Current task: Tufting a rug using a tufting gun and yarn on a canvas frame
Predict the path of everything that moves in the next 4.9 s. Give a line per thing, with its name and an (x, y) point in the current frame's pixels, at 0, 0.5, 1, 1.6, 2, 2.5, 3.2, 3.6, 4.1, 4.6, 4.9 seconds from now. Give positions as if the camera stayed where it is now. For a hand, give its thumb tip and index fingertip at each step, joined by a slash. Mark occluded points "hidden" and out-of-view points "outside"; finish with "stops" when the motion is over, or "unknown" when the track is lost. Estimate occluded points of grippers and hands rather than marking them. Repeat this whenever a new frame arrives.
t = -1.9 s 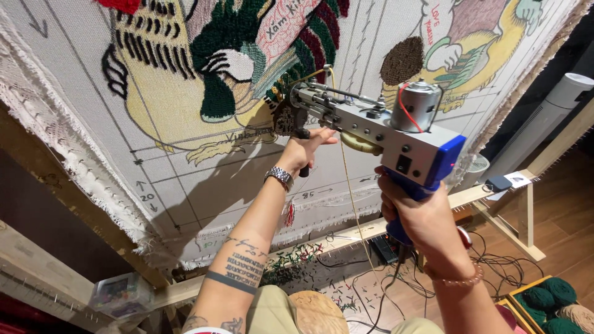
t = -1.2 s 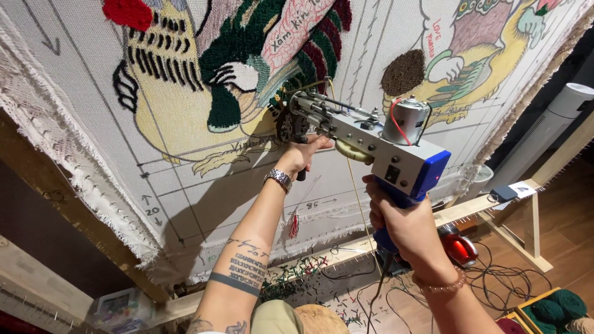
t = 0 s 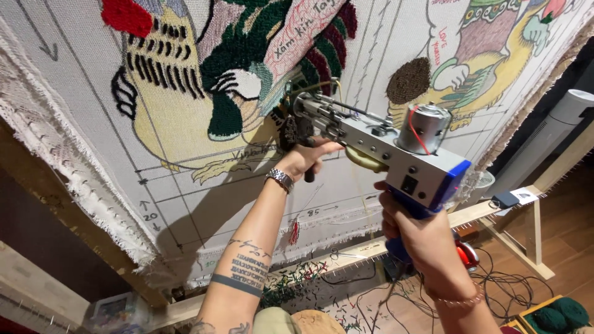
silver and blue tufting gun: (392, 156) (443, 176) (466, 185) (430, 171) (411, 164) (397, 161) (375, 146) (403, 160) (451, 177) (463, 184) (465, 188)
left hand: (339, 147)/(338, 144) (366, 173)/(376, 174) (378, 186)/(387, 175) (365, 178)/(369, 175) (360, 166)/(358, 160) (347, 154)/(345, 155) (332, 140)/(328, 145) (354, 160)/(350, 149) (376, 170)/(378, 171) (371, 181)/(377, 163) (318, 129)/(306, 133)
right hand: (382, 197)/(376, 194) (444, 226)/(430, 208) (466, 236)/(446, 218) (437, 224)/(423, 207) (412, 213)/(406, 204) (398, 208)/(394, 204) (368, 185)/(374, 199) (402, 203)/(399, 197) (453, 226)/(440, 207) (465, 234)/(445, 213) (458, 235)/(441, 217)

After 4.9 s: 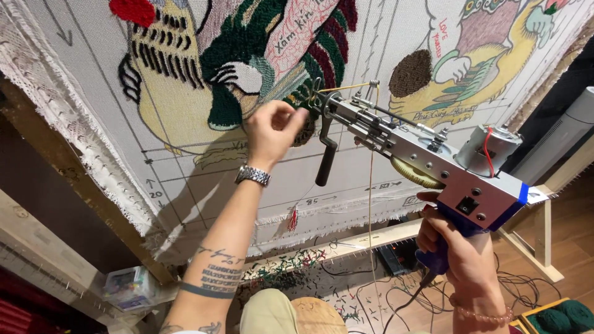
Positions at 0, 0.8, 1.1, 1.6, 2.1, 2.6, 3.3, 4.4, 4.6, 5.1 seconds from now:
silver and blue tufting gun: (438, 169) (427, 174) (424, 173) (432, 176) (426, 173) (409, 166) (402, 160) (362, 144) (360, 143) (364, 134)
left hand: (305, 111)/(295, 116) (297, 110)/(296, 110) (296, 122)/(296, 122) (294, 101)/(291, 99) (308, 145)/(308, 143) (354, 164)/(357, 162) (349, 160)/(347, 158) (328, 143)/(325, 144) (322, 144)/(320, 146) (327, 131)/(330, 133)
right hand: (428, 212)/(416, 197) (423, 218)/(412, 202) (422, 218)/(412, 203) (428, 220)/(415, 204) (425, 217)/(412, 201) (405, 208)/(400, 192) (400, 200)/(394, 185) (347, 180)/(345, 183) (339, 175)/(342, 186) (353, 179)/(352, 168)

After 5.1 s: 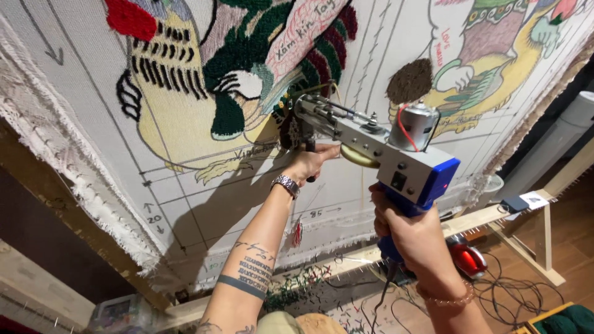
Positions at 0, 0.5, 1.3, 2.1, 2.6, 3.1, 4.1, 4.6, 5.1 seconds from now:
silver and blue tufting gun: (382, 152) (438, 174) (468, 188) (448, 183) (435, 176) (418, 170) (376, 155) (410, 160) (465, 194)
left hand: (339, 148)/(340, 148) (368, 183)/(380, 170) (385, 194)/(380, 198) (378, 194)/(379, 196) (374, 192)/(374, 190) (368, 178)/(367, 181) (337, 153)/(339, 154) (358, 168)/(367, 156) (395, 192)/(402, 183)
right hand: (379, 204)/(376, 191) (444, 227)/(435, 210) (477, 243)/(458, 221) (456, 237)/(441, 219) (441, 231)/(428, 214) (421, 223)/(412, 206) (367, 204)/(365, 191) (407, 209)/(400, 189) (464, 247)/(454, 227)

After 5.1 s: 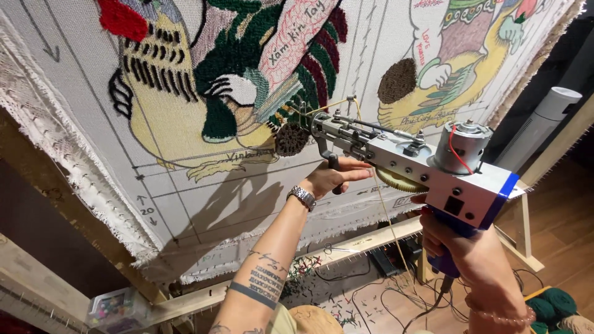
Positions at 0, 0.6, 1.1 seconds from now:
silver and blue tufting gun: (424, 173) (440, 195) (349, 209)
left hand: (367, 176)/(374, 169) (374, 202)/(378, 202) (297, 219)/(301, 222)
right hand: (419, 216)/(412, 200) (440, 238)/(451, 235) (440, 188)/(375, 182)

